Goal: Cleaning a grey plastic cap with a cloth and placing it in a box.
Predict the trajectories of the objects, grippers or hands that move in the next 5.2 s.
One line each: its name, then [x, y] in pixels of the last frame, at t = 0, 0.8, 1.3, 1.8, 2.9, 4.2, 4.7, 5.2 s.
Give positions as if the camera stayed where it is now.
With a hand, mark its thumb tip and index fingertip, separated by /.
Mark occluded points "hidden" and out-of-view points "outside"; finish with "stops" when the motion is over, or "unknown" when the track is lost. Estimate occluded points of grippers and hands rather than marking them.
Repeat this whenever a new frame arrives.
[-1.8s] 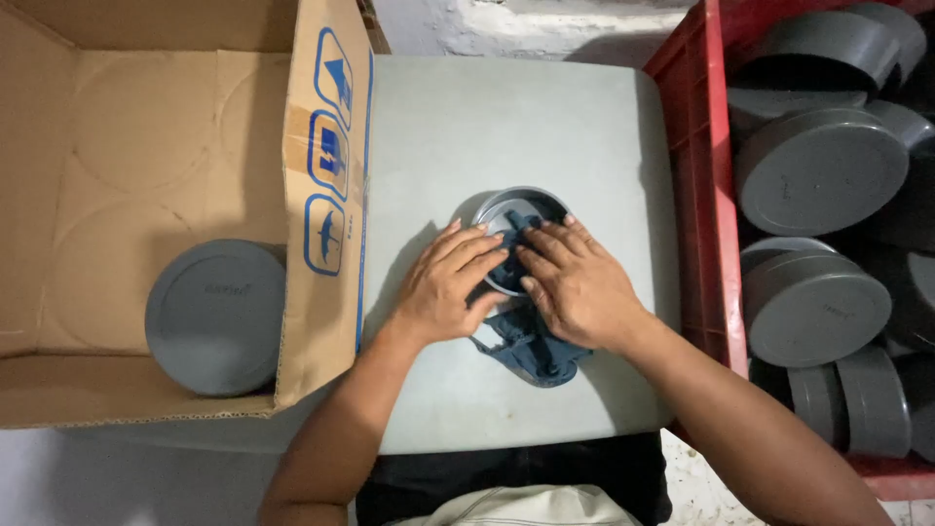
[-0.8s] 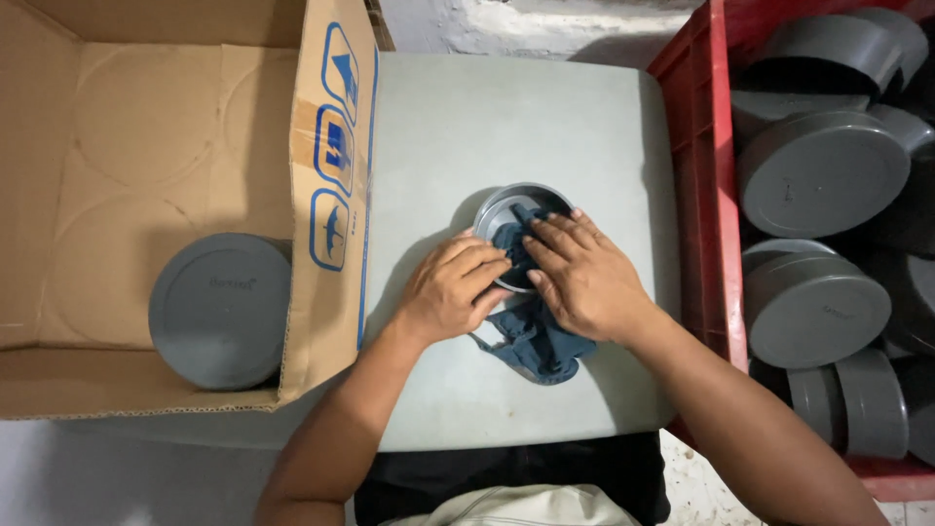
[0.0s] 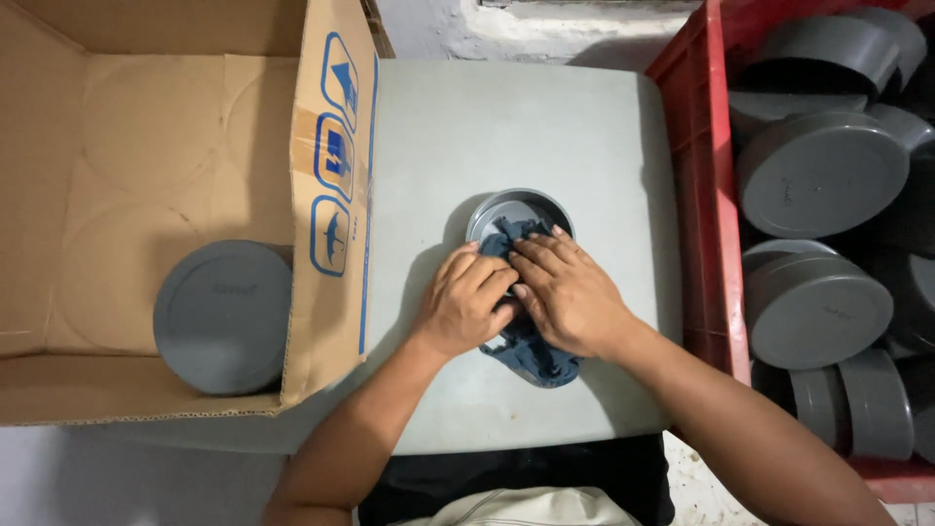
grey plastic cap: [520, 241] [521, 239] [540, 266] [517, 255] [515, 260] [505, 260] [512, 261] [513, 254]
dark blue cloth: [516, 248] [517, 251] [554, 266] [539, 232] [543, 238] [533, 237] [532, 248] [535, 241]
left hand: [518, 296]/[516, 273] [510, 292]/[504, 274] [528, 307]/[524, 281] [487, 260]/[494, 239] [505, 270]/[514, 236] [481, 246]/[473, 211] [516, 327]/[496, 225] [516, 317]/[499, 226]
right hand: [511, 291]/[510, 260] [520, 286]/[524, 250] [578, 297]/[567, 279] [532, 283]/[539, 232] [528, 295]/[528, 248] [513, 275]/[511, 234] [510, 306]/[505, 248] [508, 301]/[508, 244]

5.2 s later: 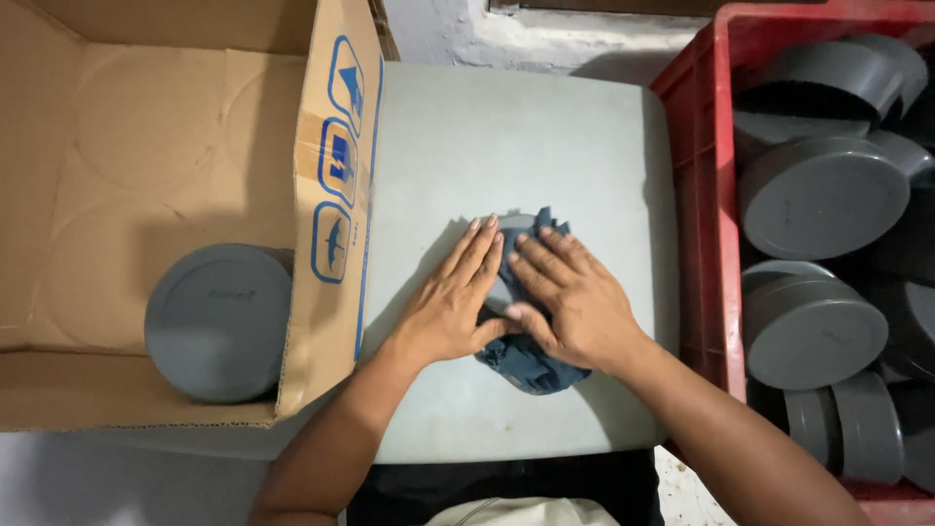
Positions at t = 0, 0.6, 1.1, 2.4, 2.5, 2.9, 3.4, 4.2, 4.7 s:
dark blue cloth: [538, 254] [550, 242] [552, 240] [542, 245] [546, 240] [542, 240] [545, 245] [536, 251] [537, 250]
left hand: [516, 330]/[501, 238] [524, 318]/[518, 254] [534, 320]/[512, 257] [515, 322]/[509, 237] [518, 318]/[509, 237] [525, 334]/[511, 249] [512, 341]/[515, 240] [522, 328]/[508, 234] [518, 338]/[517, 236]
right hand: [508, 314]/[510, 256] [535, 277]/[529, 238] [537, 271]/[532, 235] [539, 297]/[525, 261] [550, 273]/[538, 237] [545, 272]/[533, 244] [541, 276]/[531, 246] [538, 289]/[524, 261] [533, 298]/[517, 266]

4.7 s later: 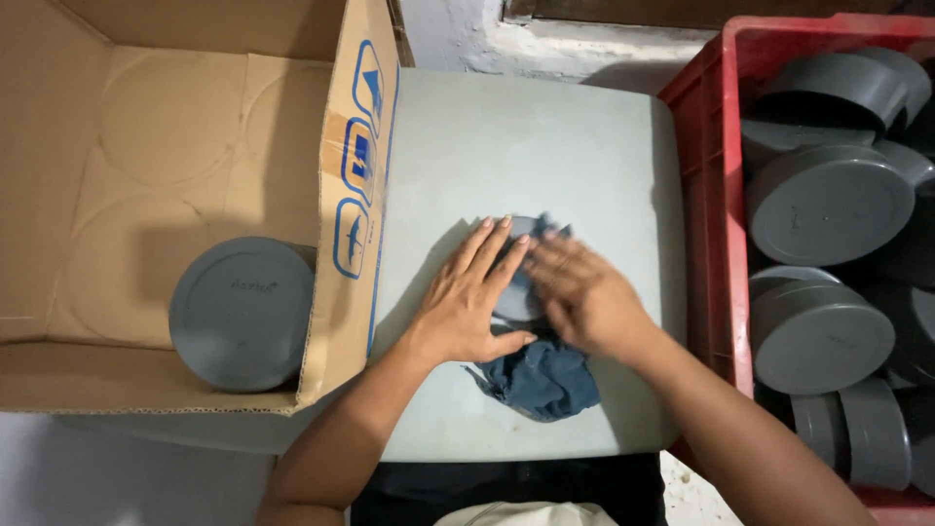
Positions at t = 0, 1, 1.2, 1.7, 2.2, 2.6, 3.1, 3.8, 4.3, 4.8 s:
dark blue cloth: [545, 253] [552, 238] [531, 271] [534, 272] [529, 289] [539, 257] [543, 258] [528, 277] [537, 270] [540, 259]
left hand: [525, 339]/[526, 238] [524, 316]/[513, 233] [518, 333]/[517, 231] [517, 330]/[507, 234] [510, 330]/[518, 235] [521, 327]/[521, 235] [526, 321]/[521, 239] [517, 333]/[513, 240] [525, 328]/[518, 239] [527, 334]/[516, 238]
right hand: [540, 300]/[525, 268] [560, 269]/[549, 242] [530, 318]/[516, 292] [525, 319]/[516, 291] [518, 330]/[501, 308] [538, 309]/[524, 277] [524, 306]/[518, 273] [518, 318]/[491, 293] [532, 306]/[502, 285] [533, 296]/[510, 273]

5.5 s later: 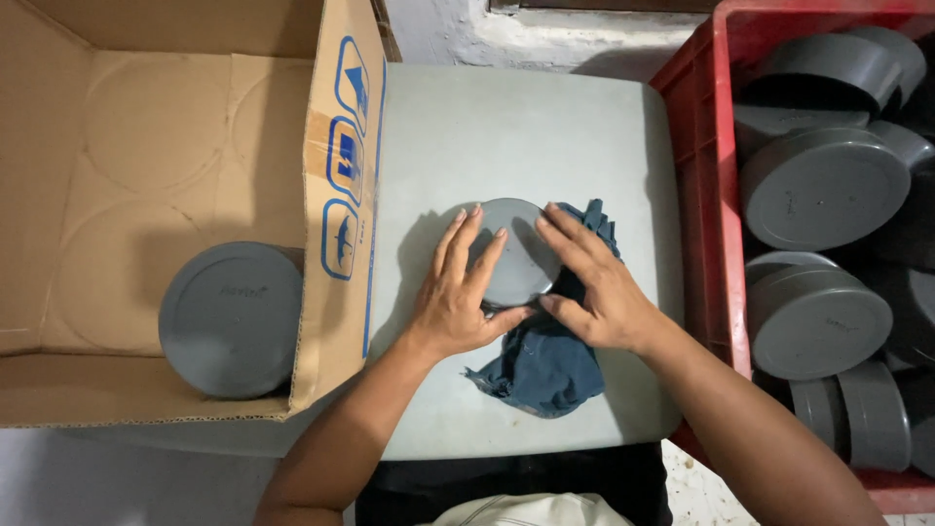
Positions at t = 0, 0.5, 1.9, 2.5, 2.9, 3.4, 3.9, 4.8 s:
grey plastic cap: [511, 253] [516, 258] [667, 360] [638, 342] [596, 310] [547, 293] [270, 292] [109, 245]
left hand: [531, 309]/[505, 232] [537, 319]/[502, 229] [668, 454]/[721, 349] [649, 441]/[660, 328] [610, 404]/[599, 298] [554, 413]/[518, 269] [228, 478]/[51, 294] [59, 340]/outside
right hand: [542, 301]/[534, 223] [534, 296]/[536, 228] [697, 411]/[740, 359] [665, 390]/[699, 338] [605, 345]/[624, 293] [553, 330]/[549, 267] [205, 383]/[148, 269] [64, 312]/outside

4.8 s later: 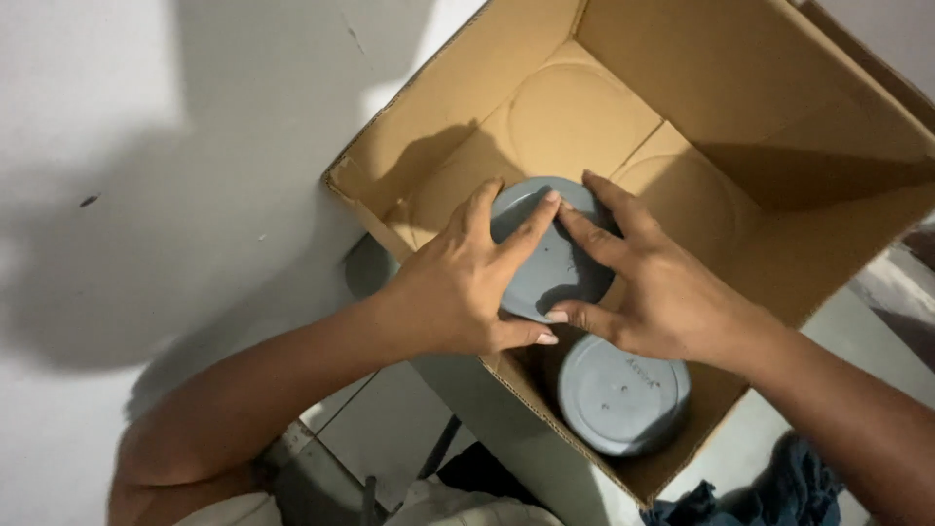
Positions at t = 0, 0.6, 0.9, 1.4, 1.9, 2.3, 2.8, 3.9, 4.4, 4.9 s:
grey plastic cap: [551, 248] [522, 284] [515, 282] [510, 281] [541, 283] stops
left hand: [552, 344]/[553, 196] [512, 341]/[516, 230] [515, 330]/[517, 266] [525, 337]/[510, 275] [517, 324]/[507, 301] [596, 340]/[583, 315] outside outside outside outside
right hand: [561, 323]/[562, 209] [547, 307]/[500, 259] [544, 311]/[503, 269] [544, 296]/[516, 270] [541, 314]/[515, 293] [629, 345]/[625, 327] outside outside outside outside

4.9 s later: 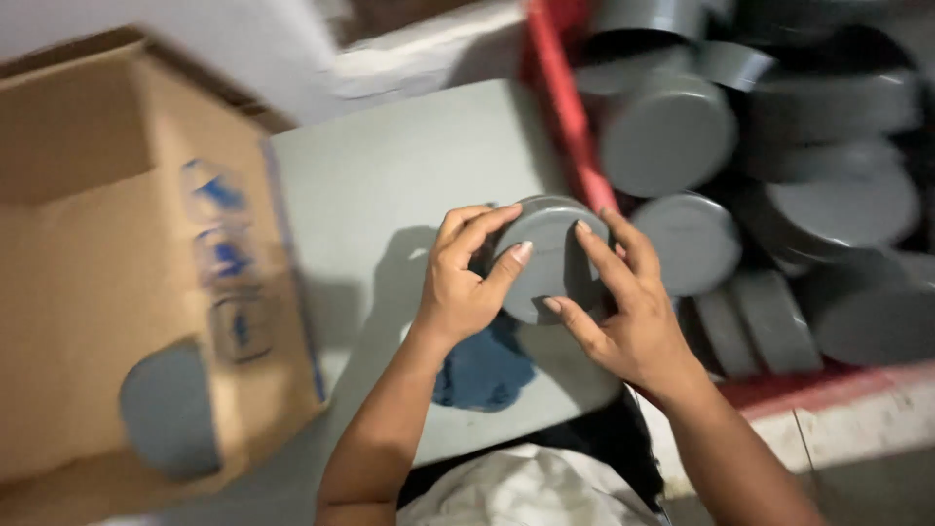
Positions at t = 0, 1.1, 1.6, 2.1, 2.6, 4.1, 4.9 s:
dark blue cloth: hidden [533, 235] [493, 243] [489, 245] [499, 236] [472, 260] [486, 239]
grey plastic cap: [549, 260] [387, 271] [413, 275] [415, 284] [410, 286] [403, 282] [407, 278]
left hand: [525, 249]/[515, 210] [393, 262]/[383, 230] [449, 327]/[427, 242] [453, 333]/[432, 258] [449, 328]/[421, 260] [451, 319]/[420, 259] [450, 319]/[422, 256]
right hand: [554, 302]/[580, 226] [512, 272]/[514, 246] [486, 321]/[463, 261] [449, 281]/[460, 244] [464, 267]/[446, 230] [437, 291]/[418, 263] [452, 269]/[435, 232]

